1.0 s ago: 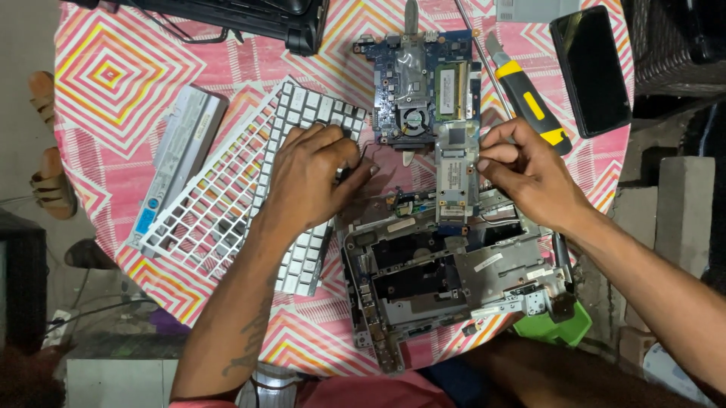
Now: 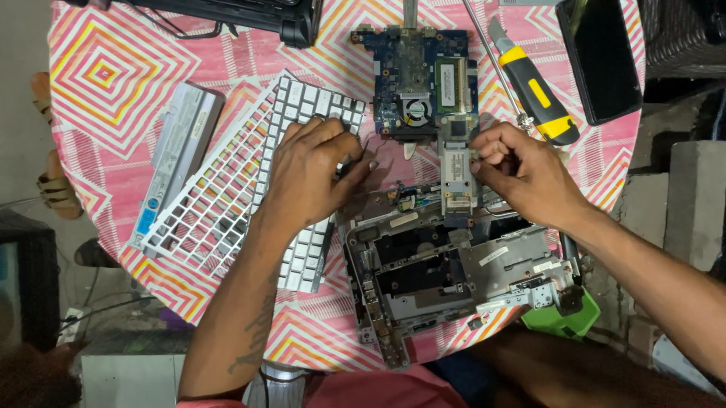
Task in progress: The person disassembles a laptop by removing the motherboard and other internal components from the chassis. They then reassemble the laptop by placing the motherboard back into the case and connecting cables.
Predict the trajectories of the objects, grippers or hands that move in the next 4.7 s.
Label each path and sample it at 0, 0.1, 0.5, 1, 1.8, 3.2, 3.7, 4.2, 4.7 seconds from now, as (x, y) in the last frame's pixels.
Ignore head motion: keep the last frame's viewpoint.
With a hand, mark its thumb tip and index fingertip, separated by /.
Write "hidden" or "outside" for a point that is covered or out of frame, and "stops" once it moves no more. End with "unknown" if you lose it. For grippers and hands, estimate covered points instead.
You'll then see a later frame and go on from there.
blue laptop motherboard: (431, 97) (431, 98) (431, 98) (430, 97) (431, 96) hidden (534, 248) (502, 234) (501, 233)
left hand: (372, 165)/(351, 163) (371, 165)/(350, 162) (371, 163)/(351, 163) (370, 164)/(350, 164) (369, 161)/(353, 159) (388, 178)/(380, 176) (364, 154)/(360, 155) (379, 160)/(371, 160) (383, 165)/(372, 165)
right hand: (474, 171)/(471, 149) (475, 172)/(472, 150) (473, 171)/(471, 151) (474, 172)/(472, 153) (474, 169)/(473, 156) outside (444, 230)/(424, 221) (432, 225)/(415, 207) (433, 222)/(433, 211)

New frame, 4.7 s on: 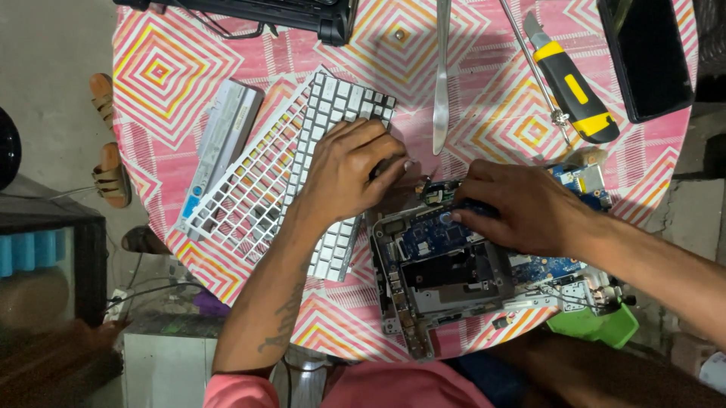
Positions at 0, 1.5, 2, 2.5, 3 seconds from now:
blue laptop motherboard: (529, 230) (537, 222) (526, 230) (520, 228) (487, 218)
left hand: (411, 158)/(400, 158) (462, 255)/(476, 211) (465, 251)/(474, 208) (470, 234)/(474, 204) (405, 209)/(392, 211)
right hand: (459, 217)/(459, 206) (599, 195)/(612, 209) (593, 213)/(605, 226) (574, 205)/(597, 198) (522, 300)/(487, 229)

